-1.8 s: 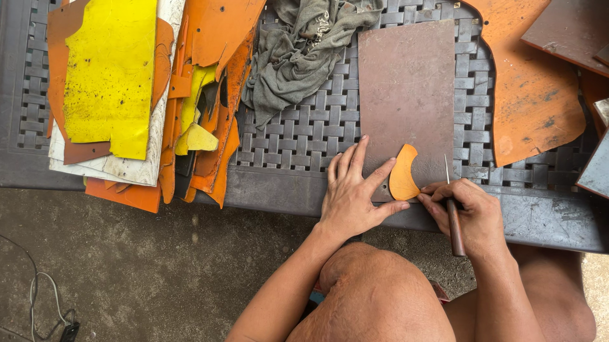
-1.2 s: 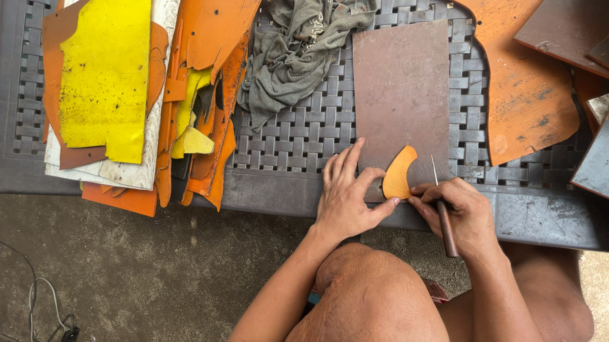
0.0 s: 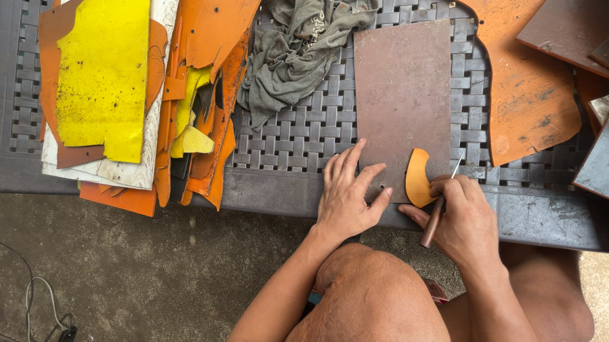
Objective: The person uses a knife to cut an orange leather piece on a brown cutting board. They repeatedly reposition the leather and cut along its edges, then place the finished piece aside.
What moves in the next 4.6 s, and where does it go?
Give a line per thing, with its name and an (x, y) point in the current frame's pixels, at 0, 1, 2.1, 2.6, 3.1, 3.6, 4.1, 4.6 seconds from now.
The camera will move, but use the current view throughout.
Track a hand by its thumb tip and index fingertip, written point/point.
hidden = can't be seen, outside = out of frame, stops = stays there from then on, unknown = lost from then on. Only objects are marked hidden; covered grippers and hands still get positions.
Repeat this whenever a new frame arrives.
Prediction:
small curved orange piece: (417, 178) (419, 169) (380, 186) (373, 180) (377, 185) (375, 179) (393, 173) (364, 176)
brown rectangular board: (403, 108) (403, 108) (388, 126) stops
wooden-handled awl-like knife: (437, 213) (455, 220) (401, 219) (400, 201) (414, 218) (396, 207) (416, 188) (402, 202)
left hand: (388, 193)/(382, 165) (398, 197)/(386, 153) (348, 188)/(344, 153) (353, 186)/(358, 163) (364, 219)/(357, 197) (358, 206)/(353, 177) (367, 210)/(350, 176) (359, 198)/(346, 178)
right hand: (408, 209)/(438, 192) (426, 206)/(451, 204) (370, 216)/(401, 204) (379, 191)/(395, 185) (381, 203)/(409, 208) (368, 190)/(396, 191) (397, 177)/(413, 172) (384, 184)/(406, 192)

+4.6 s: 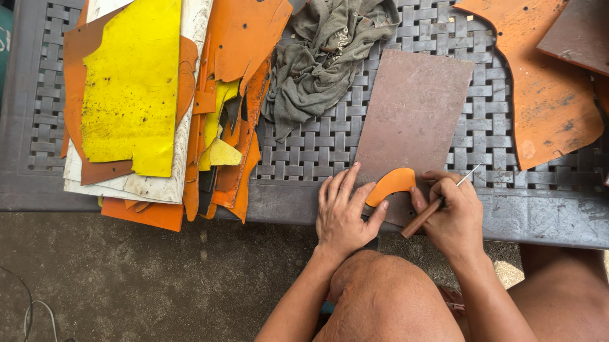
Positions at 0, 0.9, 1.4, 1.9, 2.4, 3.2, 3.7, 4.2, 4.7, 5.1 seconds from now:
small curved orange piece: (390, 183) (396, 175) (400, 175) (401, 190) (403, 194) (405, 197) (402, 197) (424, 180) (427, 171) (428, 169)
brown rectangular board: (412, 136) (412, 136) (412, 136) (412, 136) (412, 136) (412, 136) (412, 136) (414, 117) (413, 105) (413, 105)
wooden-handled awl-like knife: (432, 208) (513, 208) (461, 201) (426, 211) (441, 220) (446, 215) (441, 212) (460, 205) stops
left hand: (385, 206)/(371, 186) (382, 199)/(371, 184) (368, 195)/(358, 174) (382, 208)/(379, 193) (399, 219)/(390, 185) (390, 221)/(400, 183) (380, 213)/(404, 184) (407, 202)/(421, 163) (411, 194)/(421, 154) (411, 193)/(422, 154)
right hand: (412, 191)/(435, 198) (497, 170)/(493, 183) (448, 174)/(458, 186) (410, 207)/(425, 198) (420, 211)/(437, 208) (421, 209)/(447, 209) (416, 209)/(445, 205) (431, 212)/(466, 197) (428, 200)/(464, 196) (436, 192)/(464, 193)

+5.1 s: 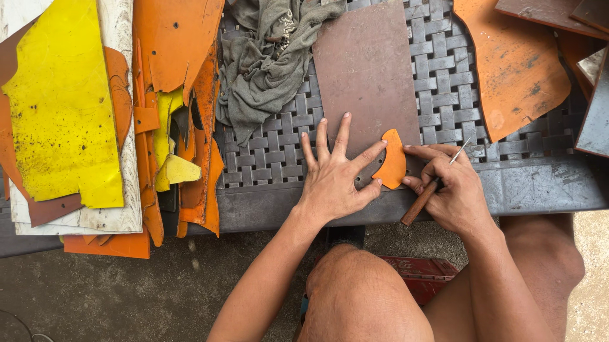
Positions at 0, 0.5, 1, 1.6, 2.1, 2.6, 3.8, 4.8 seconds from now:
small curved orange piece: (393, 161) (393, 160) (395, 161) (399, 152) (399, 150) (397, 139) hidden (386, 173)
wooden-handled awl-like knife: (428, 192) (428, 192) (431, 193) (462, 141) (448, 143) (433, 226) (407, 229) (397, 120)
left hand: (378, 188)/(384, 146) (382, 178)/(384, 145) (387, 182)/(391, 149) (382, 170)/(378, 165) (379, 173)/(374, 173) (385, 168)/(379, 165) (399, 154)/(399, 153) (406, 184)/(407, 177)
right hand: (402, 184)/(429, 183) (401, 185)/(429, 185) (403, 187)/(433, 188) (431, 115)/(421, 126) (415, 119)/(412, 138) (405, 195)/(401, 211) (385, 204)/(387, 198) (362, 131)/(384, 147)

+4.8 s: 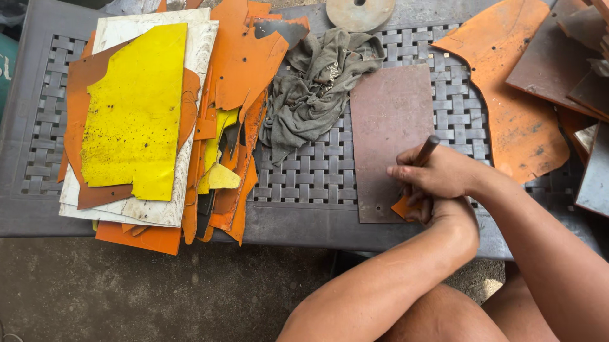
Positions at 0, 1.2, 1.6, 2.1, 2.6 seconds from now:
small curved orange piece: (403, 206) (406, 192) (406, 192) (361, 210) (292, 202)
wooden-handled awl-like knife: (422, 160) (433, 124) (460, 128) (554, 300) (536, 279)
left hand: (421, 218)/(422, 213) (412, 208)/(405, 198) (409, 213)/(404, 198) (382, 257)/(349, 204) (364, 224)/(342, 194)
right hand: (390, 165)/(407, 182) (400, 132)/(410, 152) (436, 132)/(449, 152) (542, 264)/(530, 259) (527, 248)/(520, 251)

